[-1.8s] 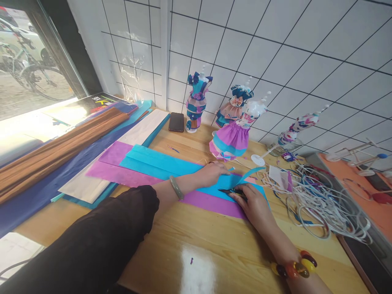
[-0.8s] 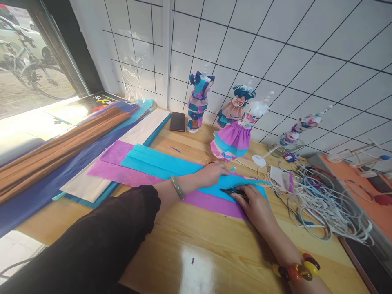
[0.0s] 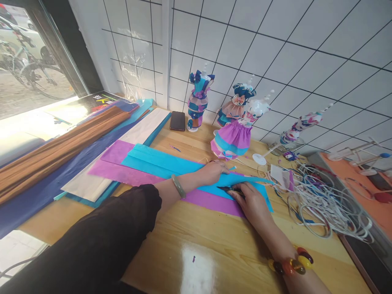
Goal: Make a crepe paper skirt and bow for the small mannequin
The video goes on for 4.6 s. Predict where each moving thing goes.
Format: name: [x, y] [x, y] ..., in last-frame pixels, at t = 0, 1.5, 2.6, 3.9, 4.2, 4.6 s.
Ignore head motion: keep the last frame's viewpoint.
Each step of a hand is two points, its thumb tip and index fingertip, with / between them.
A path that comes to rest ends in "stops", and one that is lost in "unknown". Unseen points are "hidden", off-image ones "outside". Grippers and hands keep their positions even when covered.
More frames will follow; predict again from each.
wide turquoise crepe paper sheet: [187, 169] [199, 185] [198, 181] stops
black and yellow thread snips: [230, 189] [225, 187] [220, 186] [215, 185] [212, 183] [210, 183]
left hand: [227, 175]/[232, 177] [223, 174]/[232, 174] [198, 175]/[203, 168] stops
right hand: [229, 192]/[232, 190] [224, 191]/[226, 188] [219, 189]/[222, 186] [214, 188]/[218, 186] [210, 185]/[213, 183] [209, 185]/[212, 184]

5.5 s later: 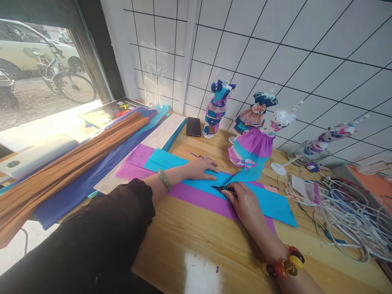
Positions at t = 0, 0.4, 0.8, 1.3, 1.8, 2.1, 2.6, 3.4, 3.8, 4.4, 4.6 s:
wide turquoise crepe paper sheet: [211, 186] [211, 186] [212, 184] [211, 183] [214, 180] [214, 180] [213, 182] [221, 193] stops
black and yellow thread snips: [224, 188] [224, 187] [220, 185] [220, 187] [221, 188] [224, 190] [224, 192] [237, 197] [235, 197] [228, 197] [227, 197]
left hand: [216, 181]/[220, 174] [216, 180]/[221, 174] [216, 179]/[220, 173] [216, 180]/[220, 174] [209, 173]/[208, 169] [208, 174]/[207, 169] [208, 174]/[200, 167] [218, 184]/[212, 177] [210, 182]/[208, 178] [204, 190]/[205, 186] [204, 191]/[205, 185]
right hand: [223, 190]/[225, 189] [222, 190]/[225, 189] [218, 189]/[222, 187] [219, 189]/[222, 189] [219, 192]/[223, 189] [222, 193]/[225, 190] [223, 194]/[226, 191] [235, 199]/[234, 197] [234, 200]/[233, 196] [228, 201]/[227, 196] [227, 200]/[226, 196]

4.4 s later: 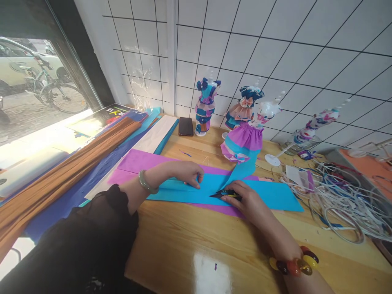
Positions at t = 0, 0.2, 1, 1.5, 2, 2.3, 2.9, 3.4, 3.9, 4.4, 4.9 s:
black and yellow thread snips: [224, 194] [222, 194] [221, 193] [217, 193] [215, 193] [213, 193] [212, 194] [211, 193] [208, 193] [207, 193] [203, 193]
left hand: [199, 189]/[200, 184] [198, 190]/[200, 184] [198, 188]/[199, 184] [198, 188]/[199, 185] [198, 188]/[199, 184] [199, 188]/[199, 184] [194, 188]/[195, 184] [181, 188]/[183, 183] [184, 186]/[186, 183] stops
right hand: [223, 198]/[222, 193] [222, 197]/[222, 193] [220, 197]/[221, 192] [216, 196]/[218, 192] [213, 196]/[215, 193] [211, 196]/[213, 193] [212, 196]/[214, 194] [211, 197]/[214, 193] [207, 196]/[209, 192] [206, 196]/[210, 194] [200, 196]/[205, 192]

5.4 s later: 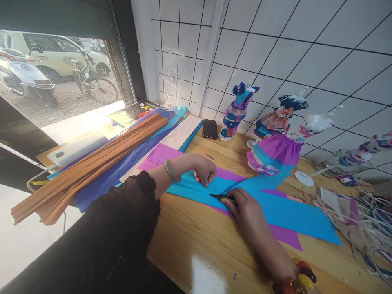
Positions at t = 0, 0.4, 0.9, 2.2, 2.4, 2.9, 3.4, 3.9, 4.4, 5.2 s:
wide turquoise crepe paper sheet: [239, 190] [255, 203] [259, 204] [258, 206] [257, 205] [256, 205] [252, 204] [252, 205] [250, 205] [249, 205]
black and yellow thread snips: [224, 197] [224, 197] [223, 198] [219, 196] [218, 195] [217, 194] [212, 193] [211, 193] [207, 192] [207, 192]
left hand: [206, 188]/[208, 184] [203, 177]/[203, 171] [203, 176]/[203, 171] [199, 186]/[206, 180] stops
right hand: [222, 200]/[226, 198] [222, 201]/[226, 197] [222, 201]/[226, 197] [216, 198]/[220, 194] [216, 198]/[220, 194] [216, 197]/[220, 196] [210, 196]/[215, 193] [210, 195]/[215, 194] [204, 193]/[210, 192] [205, 193]/[210, 193]

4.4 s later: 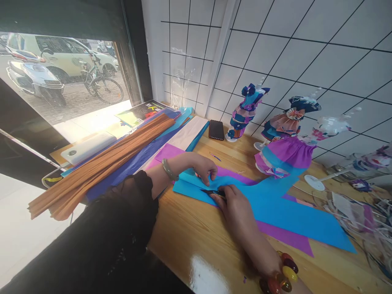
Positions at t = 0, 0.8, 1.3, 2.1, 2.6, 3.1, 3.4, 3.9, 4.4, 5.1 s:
black and yellow thread snips: [215, 193] [215, 193] [212, 191] [210, 192] [205, 188] [206, 189] [206, 190] [205, 189] [198, 188] [196, 187]
left hand: [208, 186]/[213, 180] [209, 186]/[213, 180] [209, 186]/[213, 181] [208, 186]/[213, 180] [207, 184]/[213, 182] [207, 185]/[213, 181] [207, 185]/[212, 180] [192, 182]/[197, 176] stops
right hand: [212, 194]/[217, 193] [213, 194]/[217, 194] [208, 191]/[212, 192] [208, 193]/[212, 193] [203, 190]/[208, 191] [204, 190]/[209, 191] [204, 190]/[209, 192] [202, 190]/[208, 192] [197, 188]/[202, 189] [195, 188]/[201, 189]

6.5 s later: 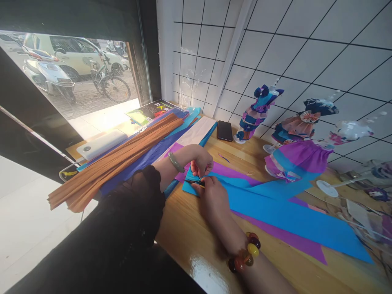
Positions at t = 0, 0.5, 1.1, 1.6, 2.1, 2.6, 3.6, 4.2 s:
wide turquoise crepe paper sheet: [263, 212] [263, 212] [262, 204] stops
narrow turquoise crepe paper strip: hidden [253, 188] [248, 187] [248, 190] [267, 202] [268, 211] [269, 231] [260, 230]
black and yellow thread snips: [198, 183] [193, 186] [283, 251] [300, 262] [344, 273] stops
left hand: [200, 178]/[205, 176] [201, 179]/[204, 177] [208, 182]/[203, 175] [245, 205]/[242, 187] [250, 204]/[247, 206] [244, 195]/[242, 200] [259, 229]/[246, 215] [248, 212]/[245, 202]
right hand: [195, 183]/[201, 183] [192, 188]/[197, 187] [279, 256]/[279, 242] [287, 266]/[283, 252] [284, 230]/[278, 207] [294, 221]/[295, 227] outside outside

